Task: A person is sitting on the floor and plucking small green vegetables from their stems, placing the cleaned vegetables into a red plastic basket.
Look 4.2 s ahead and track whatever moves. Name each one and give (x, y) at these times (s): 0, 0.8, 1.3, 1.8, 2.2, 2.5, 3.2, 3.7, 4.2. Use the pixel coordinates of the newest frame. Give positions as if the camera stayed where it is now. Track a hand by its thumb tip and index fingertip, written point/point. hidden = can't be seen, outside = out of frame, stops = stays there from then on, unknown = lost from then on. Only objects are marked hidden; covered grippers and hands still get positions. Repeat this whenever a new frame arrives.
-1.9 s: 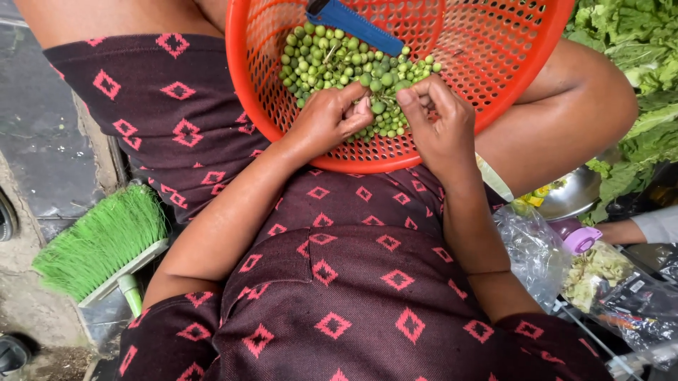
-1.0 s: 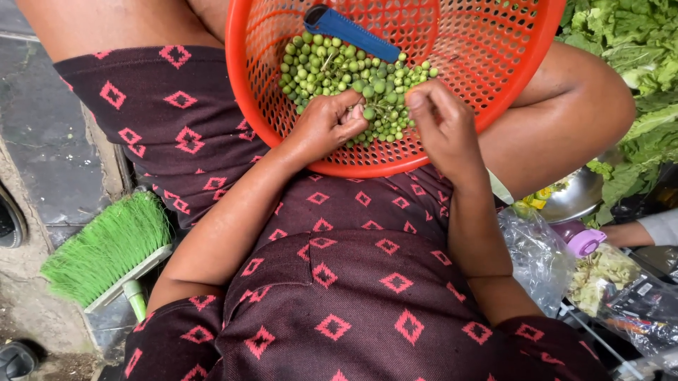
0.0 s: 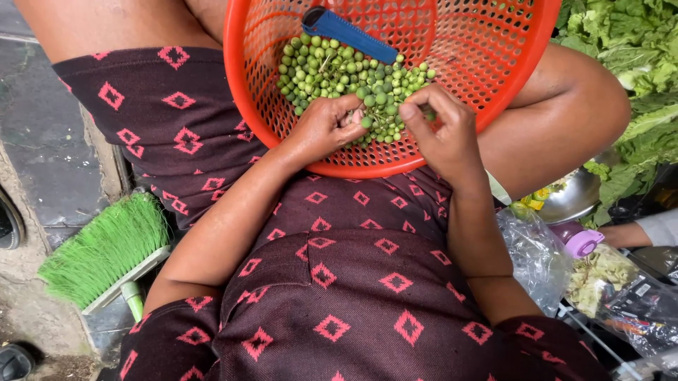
left hand: (364, 116)/(361, 122) (365, 118)/(357, 125) (368, 119)/(360, 125) (365, 120)/(356, 126) (362, 118)/(359, 126) (365, 116)/(356, 126) stops
right hand: (404, 106)/(406, 113) (413, 124)/(392, 143) (385, 95)/(396, 124) (417, 109)/(401, 132) (385, 87)/(371, 84) (386, 101)/(375, 105) (365, 100)/(381, 102) (379, 98)/(402, 127) (385, 117)/(384, 149)

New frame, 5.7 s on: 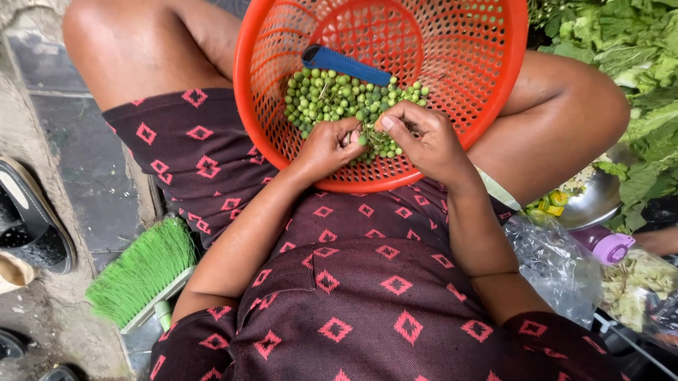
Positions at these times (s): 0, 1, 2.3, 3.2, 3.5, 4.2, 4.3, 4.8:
sprig of dark green pea eggplants: (370, 132) (370, 154) (369, 179) (361, 189) (367, 185) (361, 152) (359, 157) hidden
left hand: (358, 137)/(357, 144) (355, 149)/(359, 145) (361, 168)/(366, 161) (355, 174)/(350, 181) (355, 174)/(353, 179) (351, 152)/(357, 158) (351, 149)/(354, 159) (355, 160)/(346, 172)
right hand: (384, 117)/(377, 128) (390, 161)/(377, 143) (381, 189)/(381, 196) (364, 206)/(360, 194) (373, 190)/(374, 183) (367, 175)/(358, 152) (369, 176)/(364, 159) (655, 103)/(647, 47)

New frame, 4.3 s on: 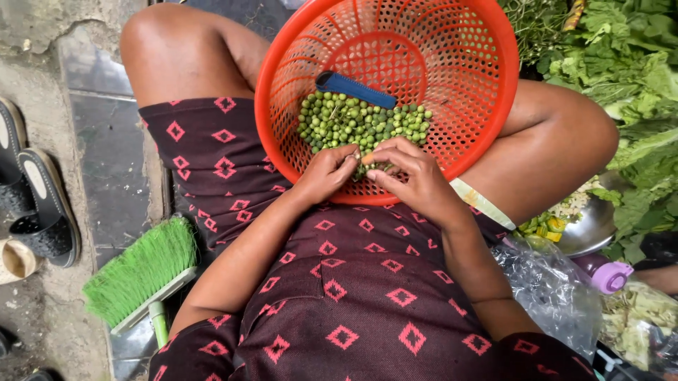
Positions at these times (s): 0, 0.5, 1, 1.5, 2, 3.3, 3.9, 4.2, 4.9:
sprig of light green pea eggplants: (335, 111) (335, 111) (341, 119) (388, 140) (371, 152) (365, 154) stops
left hand: (355, 157)/(358, 167) (359, 166)/(350, 177) (361, 165)/(364, 172) (360, 164)/(371, 159) (357, 159)/(363, 138) (354, 148)/(359, 141) (363, 156)/(364, 145) stops
right hand: (371, 175)/(367, 160) (616, 103)/(606, 59) (334, 129)/(331, 120) (384, 130)/(380, 121) (369, 136)/(360, 133) (354, 132)/(351, 123) (356, 130)/(349, 120) (358, 137)/(365, 144) (368, 142)/(374, 156)

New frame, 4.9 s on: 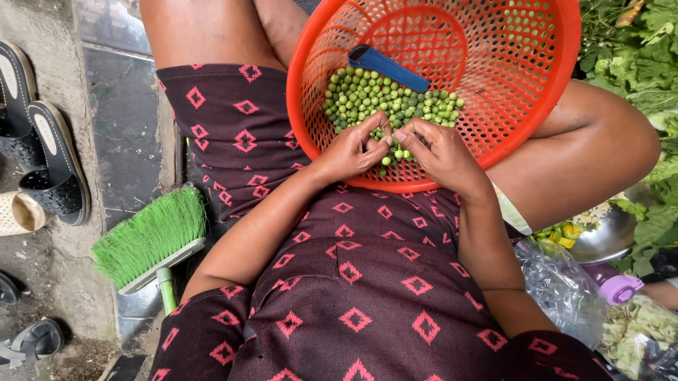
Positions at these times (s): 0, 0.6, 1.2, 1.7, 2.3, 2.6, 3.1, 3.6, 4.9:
sprig of light green pea eggplants: (392, 145) (389, 145) (393, 146) (385, 144) (387, 148) (385, 142) (387, 144) (383, 140) (378, 136)
left hand: (388, 142)/(392, 137) (386, 139)/(390, 136) (389, 139)/(391, 135) (384, 134)/(385, 132) (389, 139)/(389, 136) (388, 134)/(390, 133) (388, 136)/(387, 134) (382, 126)/(381, 124) (381, 124)/(379, 125)
right hand: (400, 130)/(404, 146) (437, 146)/(426, 167) (399, 144)/(409, 153) (403, 151)/(403, 153) (401, 150)/(404, 161) (393, 176)/(392, 195) (394, 150)/(391, 172) (410, 152)/(398, 160) (389, 176)/(382, 165)

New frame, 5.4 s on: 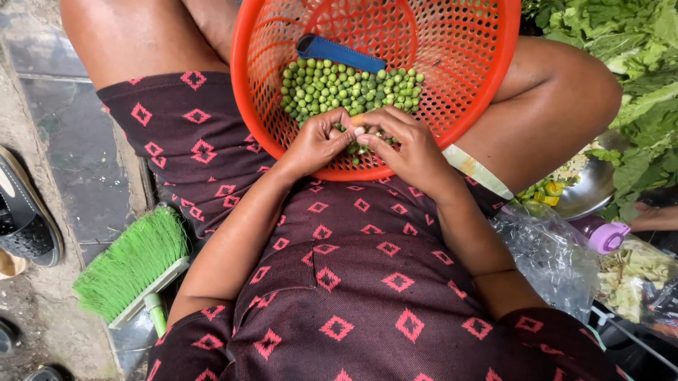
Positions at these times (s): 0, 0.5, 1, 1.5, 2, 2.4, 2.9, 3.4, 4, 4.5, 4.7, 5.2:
small sprig of green pea eggplants: hidden hidden hidden hidden hidden (353, 123) (357, 107) (349, 108) (343, 117) (343, 120) (344, 119) (349, 120)
left hand: (360, 133)/(349, 139) (330, 103)/(349, 116) (329, 106)/(352, 108) (325, 99)/(343, 103) (323, 97)/(341, 100) (317, 95)/(335, 95) (346, 115)/(354, 102) (350, 108)/(360, 106) (345, 108)/(354, 114) (347, 115)/(357, 108) (350, 118)/(358, 110) (354, 117)/(365, 110)
right hand: (364, 139)/(355, 120) (642, 9)/(632, 22) (387, 120)/(382, 100) (405, 98)/(392, 84) (383, 123)/(371, 106) (359, 126)/(351, 120) (377, 104)/(366, 98) (365, 101)/(357, 92) (370, 119)/(370, 115) (361, 123)/(360, 125) (362, 121)/(365, 128) (365, 120)/(373, 125)

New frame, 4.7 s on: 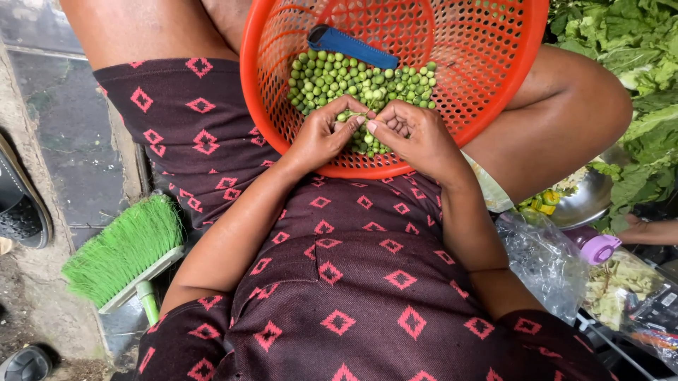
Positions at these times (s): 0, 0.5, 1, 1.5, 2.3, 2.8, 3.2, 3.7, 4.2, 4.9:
small sprig of green pea eggplants: (357, 119) (361, 120) (351, 113) (347, 111) (356, 128) (353, 121) (350, 128) (348, 120) (346, 132) (342, 125)
left hand: (362, 118)/(371, 110) (367, 117)/(380, 111) (361, 108)/(368, 109) (352, 100)/(359, 107) (365, 119)/(366, 123) (361, 113)/(365, 120) (353, 112)/(360, 114) (355, 119)/(364, 127) (356, 129)/(360, 130) (356, 127)/(356, 127)
right hand: (376, 123)/(378, 130) (378, 121)/(386, 127) (364, 120)/(364, 123) (348, 161)/(337, 155) (387, 121)/(388, 153) (358, 139)/(352, 139) (363, 143)/(359, 143) (382, 105)/(363, 92) (364, 149)/(366, 158) (354, 154)/(351, 151)

